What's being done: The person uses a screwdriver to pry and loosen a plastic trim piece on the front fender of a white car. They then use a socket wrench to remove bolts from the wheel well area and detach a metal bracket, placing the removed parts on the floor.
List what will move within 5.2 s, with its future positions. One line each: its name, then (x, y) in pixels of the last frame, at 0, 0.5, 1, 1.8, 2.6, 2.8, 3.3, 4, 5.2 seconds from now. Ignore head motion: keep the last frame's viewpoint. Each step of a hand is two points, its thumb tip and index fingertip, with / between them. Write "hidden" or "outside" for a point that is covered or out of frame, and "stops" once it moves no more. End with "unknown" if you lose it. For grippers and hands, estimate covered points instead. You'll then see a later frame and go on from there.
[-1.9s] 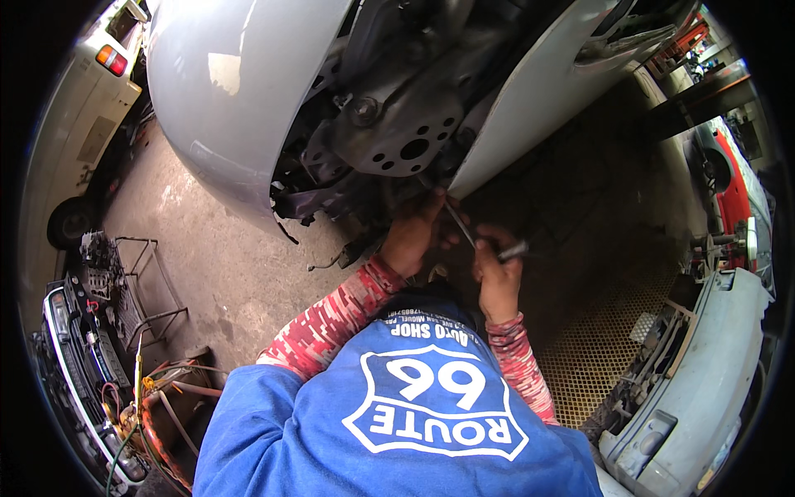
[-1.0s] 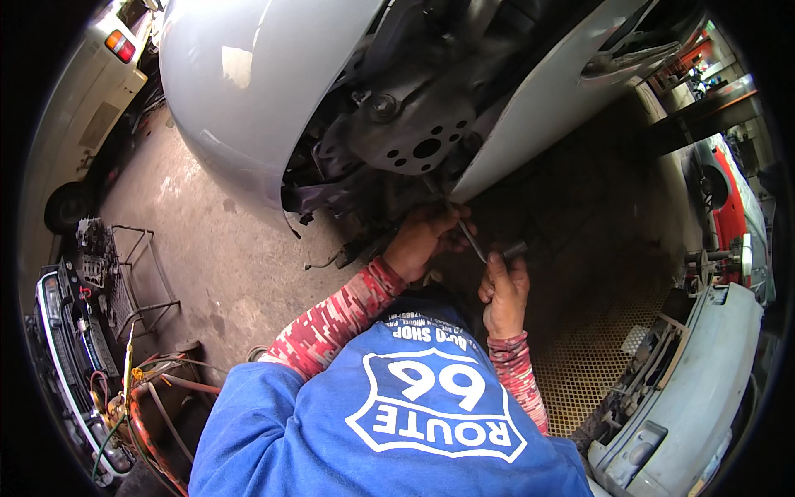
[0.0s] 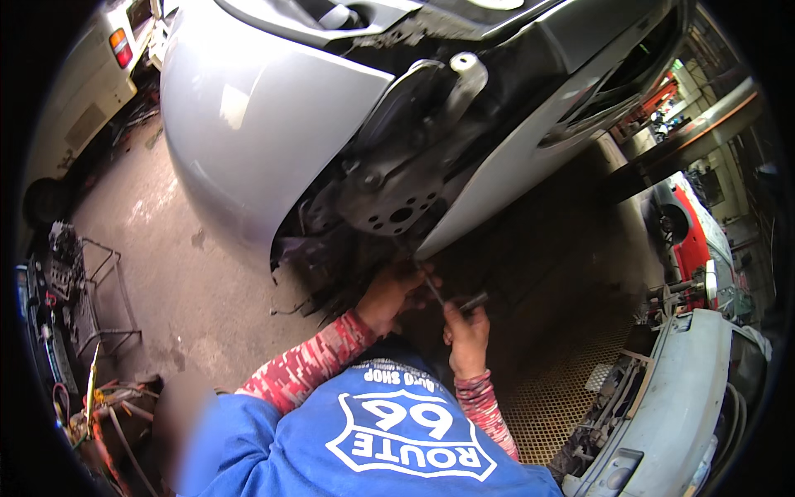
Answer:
L-shaped metal socket wrench: (436, 293) (431, 302) (426, 285) (422, 297) (429, 295) (426, 292) (420, 284) (426, 300) (451, 319)
left hand: (423, 269)/(429, 267) (422, 275)/(420, 274) (415, 270)/(419, 265) (404, 273)/(410, 270) (410, 273)/(413, 276) (414, 273)/(420, 273) (391, 251)/(400, 254) (390, 245)/(391, 232) (438, 259)/(448, 264)
right hand: (450, 305)/(452, 303) (447, 316)/(451, 306) (450, 300)/(442, 289) (450, 298)/(444, 324) (456, 312)/(448, 289) (458, 286)/(456, 291) (439, 307)/(438, 303) (447, 329)/(441, 317) (466, 272)/(454, 258)

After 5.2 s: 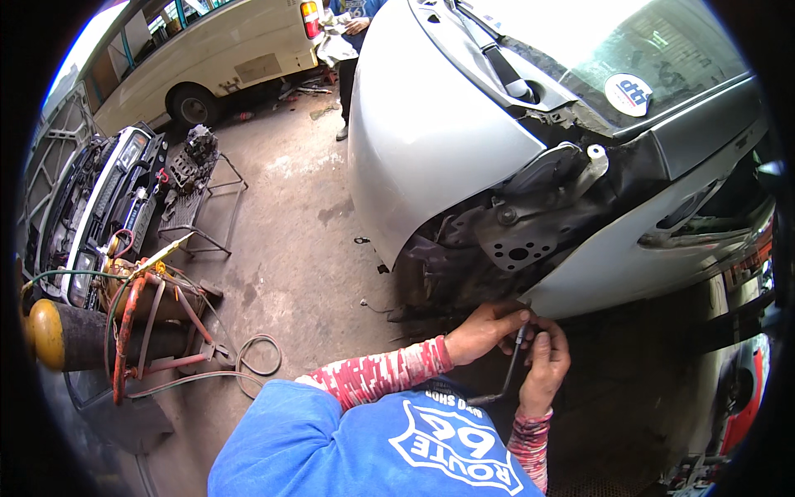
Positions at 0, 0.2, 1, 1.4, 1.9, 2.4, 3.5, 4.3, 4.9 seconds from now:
L-shaped metal socket wrench: (511, 370) (513, 385) (495, 352) (452, 308) (465, 314) (455, 297) (429, 327) (460, 338) hidden
left hand: (526, 313)/(531, 324) (542, 337)/(542, 352) (492, 354)/(476, 376) (436, 319)/(436, 321) (445, 311)/(452, 305) (442, 294)/(447, 287) (406, 305)/(419, 293) (478, 304)/(480, 306) (492, 299)/(497, 295)
right hand: (543, 335)/(539, 322) (552, 339)/(542, 327) (523, 344)/(509, 339) (502, 298)/(495, 303) (494, 302)/(493, 297) (492, 285)/(477, 287) (441, 339)/(436, 324) (449, 348)/(450, 347) (466, 340)/(470, 335)

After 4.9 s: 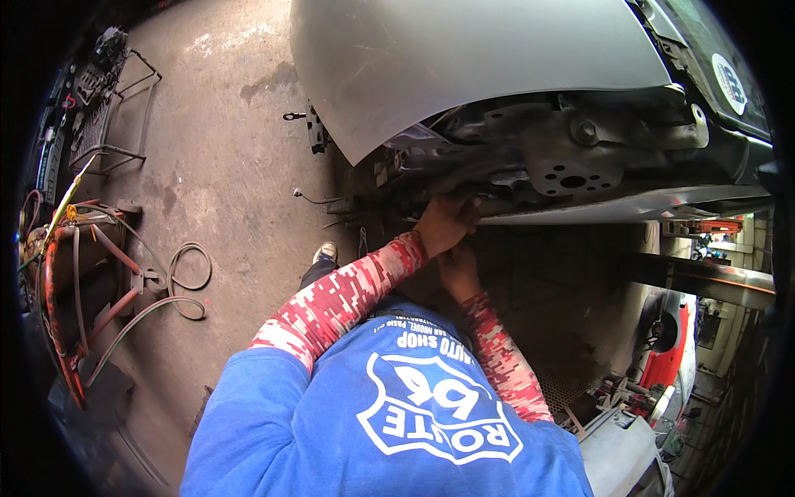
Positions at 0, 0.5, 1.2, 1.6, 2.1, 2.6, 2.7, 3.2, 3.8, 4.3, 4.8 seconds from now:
L-shaped metal socket wrench: hidden hidden (439, 215) (480, 251) (477, 269) (496, 222) (496, 221) (496, 228) (494, 231) (503, 237) (535, 249)
left hand: (477, 203)/(479, 197) (467, 212)/(466, 207) (458, 187)/(452, 207) (469, 183)/(477, 197) (492, 213)/(491, 224) (519, 196)/(512, 189) (519, 196)/(511, 189) (517, 192)/(506, 188) (511, 189)/(506, 181) (504, 199)/(510, 184) (514, 197)/(515, 202)
right hand: (436, 245)/(438, 238) (423, 245)/(431, 245) (436, 217)/(426, 208) (507, 243)/(491, 267) (470, 286)/(460, 301) (467, 230)/(467, 220) (465, 224)/(465, 213) (482, 247)/(465, 269) (484, 239)/(467, 262) (514, 246)/(497, 279) (556, 227)/(560, 265)

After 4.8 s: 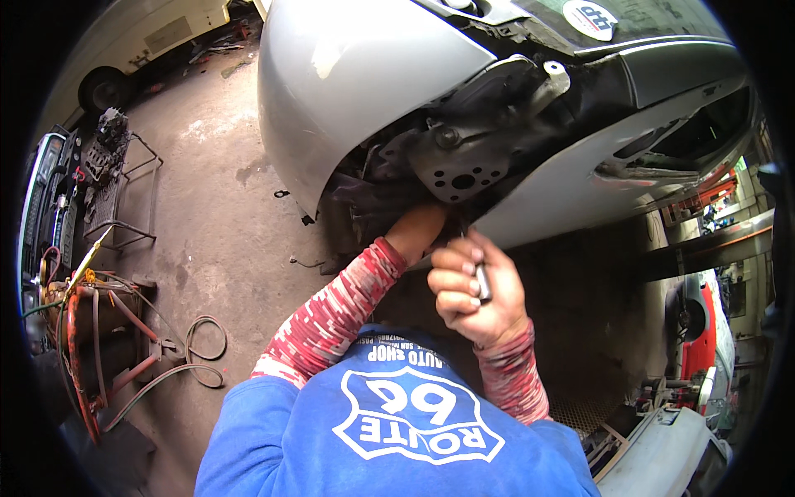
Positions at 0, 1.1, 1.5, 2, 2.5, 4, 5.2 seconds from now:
L-shaped metal socket wrench: (473, 255) (453, 336) (452, 321) (458, 314) (427, 275) (429, 250) hidden
left hand: (452, 218)/(458, 223) (452, 222)/(457, 210) (457, 197)/(459, 187) (438, 239)/(437, 249) (441, 220)/(442, 223) (463, 209)/(466, 190) (442, 227)/(445, 219)
right hand: (474, 226)/(482, 256) (446, 339)/(445, 364) (444, 335)/(442, 356) (458, 340)/(461, 350) (423, 291)/(427, 292) (405, 261)/(414, 266) (410, 253)/(415, 242)

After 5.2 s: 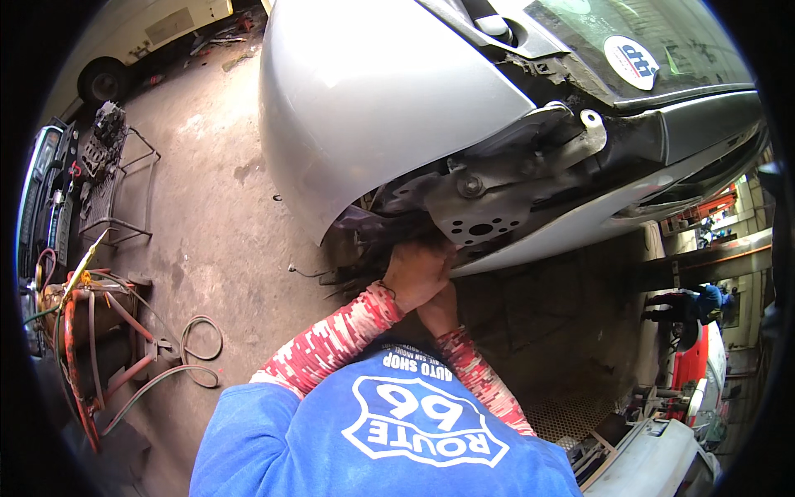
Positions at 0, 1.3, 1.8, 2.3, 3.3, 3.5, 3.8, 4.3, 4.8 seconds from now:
L-shaped metal socket wrench: hidden (452, 265) (436, 294) (446, 334) (474, 328) (469, 336) (448, 320) (449, 315) (449, 310)
left hand: (450, 257)/(453, 248) (426, 231)/(449, 225) (422, 228)/(431, 247) (444, 218)/(444, 213) (451, 223)/(451, 229) (465, 258)/(463, 255) (461, 298)/(464, 289) (471, 249)/(464, 243) (476, 242)/(470, 241)
right hand: (414, 277)/(420, 265) (484, 280)/(487, 305) (439, 337)/(450, 339) (454, 364)/(447, 359) (479, 356)/(475, 350) (469, 353)/(468, 347) (431, 326)/(437, 310) (415, 284)/(419, 272) (437, 312)/(440, 318)

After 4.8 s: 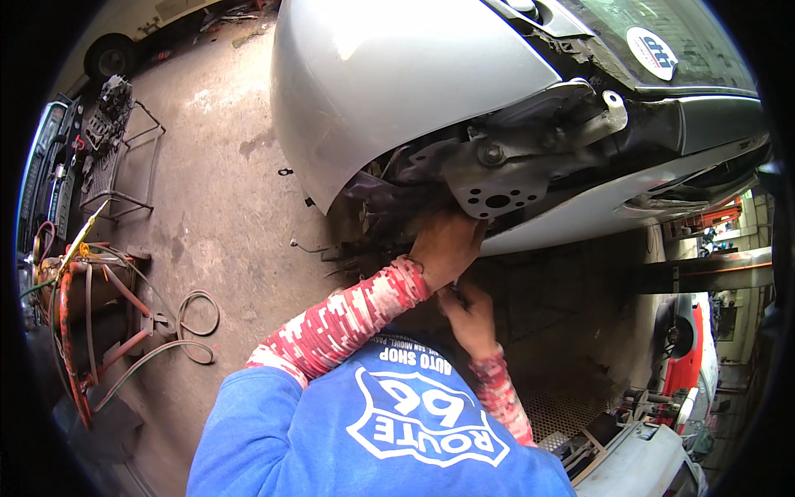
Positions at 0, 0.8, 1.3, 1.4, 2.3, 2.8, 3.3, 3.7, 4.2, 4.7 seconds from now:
L-shaped metal socket wrench: (456, 288) (437, 285) (449, 281) (451, 280) (474, 273) (439, 291) (438, 284) (436, 278) (452, 283) (438, 281)
left hand: (488, 220)/(482, 219) (445, 235)/(444, 226) (442, 241)/(447, 223) (445, 241)/(448, 223) (454, 228)/(460, 234) (449, 239)/(450, 225) (442, 247)/(451, 226) (443, 243)/(454, 228) (454, 228)/(457, 235) (452, 229)/(456, 223)
right hand: (443, 290)/(446, 297) (433, 312)/(435, 310) (411, 269)/(412, 251) (413, 269)/(414, 248) (479, 265)/(481, 302) (426, 294)/(433, 300) (413, 264)/(417, 254) (424, 277)/(427, 263) (444, 301)/(442, 317) (432, 305)/(432, 322)

